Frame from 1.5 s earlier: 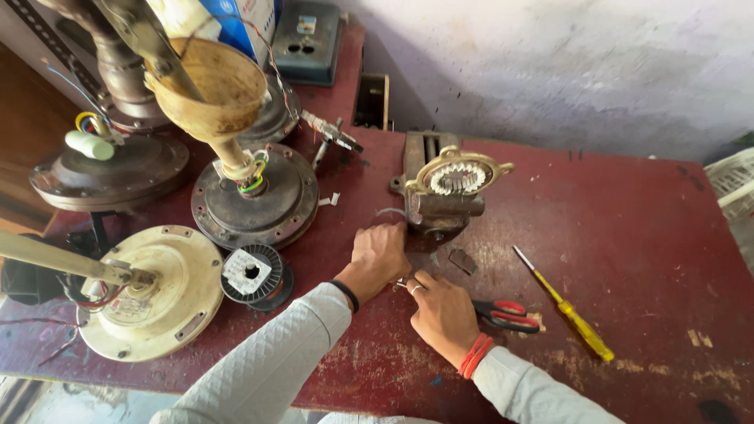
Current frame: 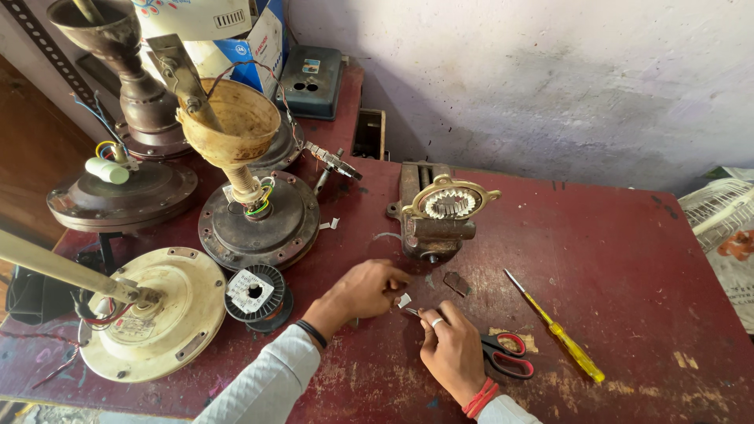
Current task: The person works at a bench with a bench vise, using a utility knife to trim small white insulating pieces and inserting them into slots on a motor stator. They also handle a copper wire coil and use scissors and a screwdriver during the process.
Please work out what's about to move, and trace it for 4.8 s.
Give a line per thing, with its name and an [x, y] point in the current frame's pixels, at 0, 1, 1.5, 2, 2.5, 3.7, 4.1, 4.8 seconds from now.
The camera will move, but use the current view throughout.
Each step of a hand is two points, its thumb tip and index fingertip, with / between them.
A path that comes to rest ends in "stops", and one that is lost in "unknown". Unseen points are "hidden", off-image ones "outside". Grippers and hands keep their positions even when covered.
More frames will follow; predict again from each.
red and black handled scissors: [488, 346] [476, 295] [484, 314] [499, 320] [487, 310] [479, 317] [478, 327] [477, 329]
left hand: [400, 293]/[410, 281] [399, 287]/[394, 270] [394, 292]/[397, 280] [391, 301]/[401, 295] [398, 302]/[403, 288] [390, 299]/[392, 291] [401, 292]/[380, 273] [406, 287]/[390, 257]
right hand: [429, 326]/[426, 314] [428, 310]/[412, 296] [432, 324]/[422, 318] [436, 309]/[430, 302] [434, 306]/[426, 291] [426, 312]/[413, 296] [425, 317]/[413, 296] [423, 317]/[412, 297]

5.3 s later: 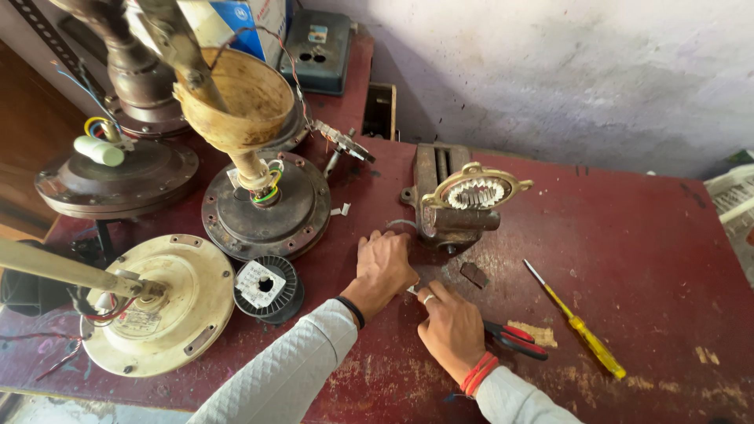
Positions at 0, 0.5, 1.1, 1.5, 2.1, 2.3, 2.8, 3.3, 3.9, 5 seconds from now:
red and black handled scissors: [492, 331] [499, 345] [493, 326] [493, 347] [494, 335] [494, 336] [509, 350] [544, 337] [530, 328] [530, 328]
small white insulating piece: [412, 289] [407, 283] [397, 287] [402, 281] [406, 281] [409, 280] [409, 285] [399, 289] [414, 309] [429, 300]
left hand: [411, 279]/[404, 250] [402, 282]/[386, 278] [393, 292]/[393, 274] [392, 273]/[388, 251] [403, 291]/[386, 257] [406, 288]/[389, 252] [402, 290]/[389, 245] [392, 288]/[399, 287] [406, 307]/[410, 295] [422, 302]/[429, 294]
right hand: [434, 315]/[424, 295] [434, 317]/[431, 308] [428, 307]/[424, 302] [416, 297]/[424, 299] [418, 295]/[426, 295] [418, 293]/[426, 293] [420, 287]/[429, 294] [461, 308]/[468, 304] [418, 322]/[426, 310] [432, 313]/[435, 296]

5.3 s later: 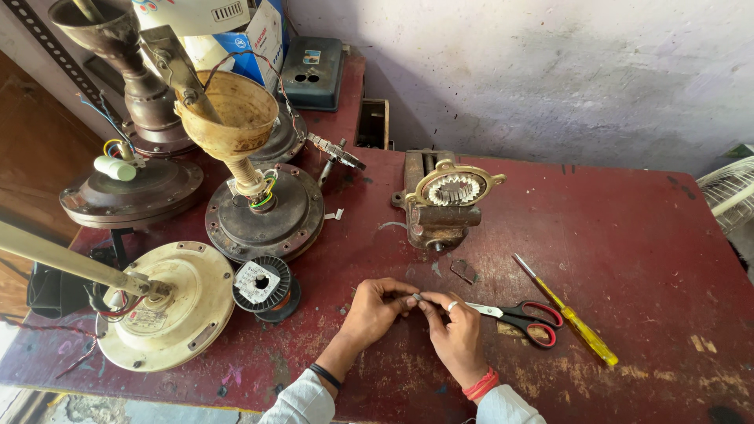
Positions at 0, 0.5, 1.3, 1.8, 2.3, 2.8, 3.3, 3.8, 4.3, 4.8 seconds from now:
small white insulating piece: [416, 297] [421, 300] [453, 206] [451, 204] [453, 205] [451, 209] [450, 205] [448, 204] [446, 204] hidden
left hand: [415, 299]/[419, 292] [414, 300]/[417, 293] [419, 303]/[415, 288] [418, 304]/[415, 288] [419, 305]/[416, 289] [417, 306]/[416, 290] [416, 305]/[416, 292] [415, 304]/[415, 290] [416, 307]/[414, 293] [392, 275]/[394, 267]
right hand: [422, 304]/[422, 294] [422, 309]/[423, 293] [453, 212]/[456, 210] [451, 209]/[457, 208] [450, 208]/[456, 210] [447, 217]/[458, 214] [445, 213]/[456, 210] [448, 209]/[454, 210] [450, 206]/[462, 209] [442, 235]/[450, 237]

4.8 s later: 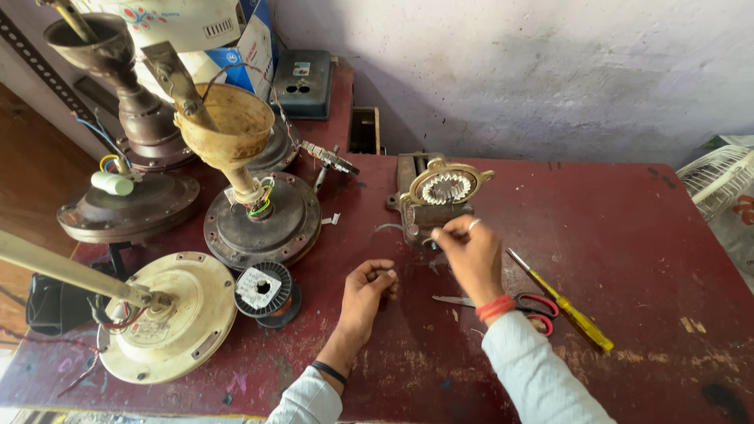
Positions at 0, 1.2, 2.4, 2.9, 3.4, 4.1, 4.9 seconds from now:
red and black handled scissors: [514, 307] [514, 307] [514, 307] [514, 307] [514, 307] [505, 310] [514, 331]
small white insulating piece: [336, 218] [336, 218] [336, 218] [336, 218] [336, 218] [336, 218] [417, 290]
dark ceiling fan motor with cream rod and canopy: [260, 216] [260, 216] [262, 204] [245, 202] [247, 203] [264, 210] [264, 210]
left hand: [391, 272]/[393, 265] [367, 233]/[353, 203] [254, 161]/[251, 161] [219, 164]/[222, 163] [222, 168]/[226, 164] [271, 207]/[229, 195] [414, 283]/[415, 285]
right hand: [437, 230]/[445, 232] [427, 286]/[435, 288] [339, 254]/[350, 221] [296, 220]/[301, 189] [342, 252]/[332, 239] [448, 311]/[441, 293] [450, 290]/[446, 276]

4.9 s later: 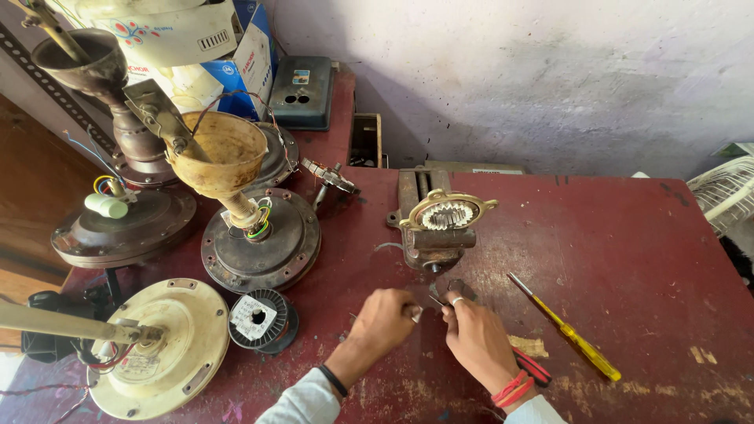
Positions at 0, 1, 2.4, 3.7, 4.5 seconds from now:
red and black handled scissors: [516, 356] [521, 361] [499, 335] [501, 334] [497, 329]
small white insulating piece: [416, 313] hidden [419, 300] [414, 295] [414, 292]
left hand: [413, 307]/[414, 308] [428, 306]/[424, 305] [419, 307]/[406, 300] [409, 293]/[407, 289] [413, 284]/[398, 264]
right hand: [450, 315]/[446, 301] [451, 312]/[457, 298] [442, 320]/[430, 299] [440, 309]/[439, 299] [442, 314]/[432, 295]

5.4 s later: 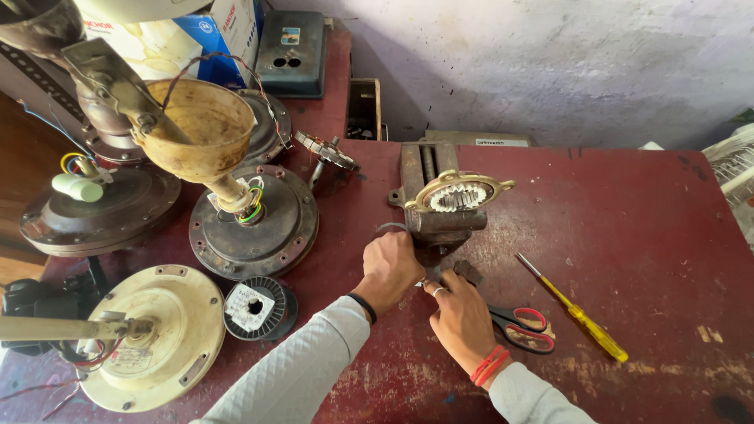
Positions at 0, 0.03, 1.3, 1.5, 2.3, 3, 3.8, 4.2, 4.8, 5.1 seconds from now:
red and black handled scissors: [497, 320] [496, 319] [499, 320] [512, 326] [505, 329] [505, 330] [491, 297] [484, 291] [502, 308] [496, 308]
small white insulating piece: [421, 283] [421, 283] [419, 285] [412, 279] [416, 282] [416, 284] [406, 291] [406, 288] [400, 288] [395, 284]
left hand: [417, 269]/[405, 257] [416, 268]/[405, 258] [419, 275]/[405, 264] [407, 275]/[408, 270] [420, 291]/[396, 268] [421, 292]/[402, 275] [398, 295]/[402, 288] [389, 305]/[404, 259] [411, 293]/[410, 268] [400, 290]/[385, 280]
right hand: [442, 309]/[430, 284] [442, 309]/[430, 284] [443, 309]/[432, 291] [452, 310]/[441, 292] [439, 297]/[437, 296] [444, 291]/[443, 289] [433, 297]/[427, 288] [437, 302]/[424, 285] [443, 296]/[435, 289] [427, 293]/[427, 286]

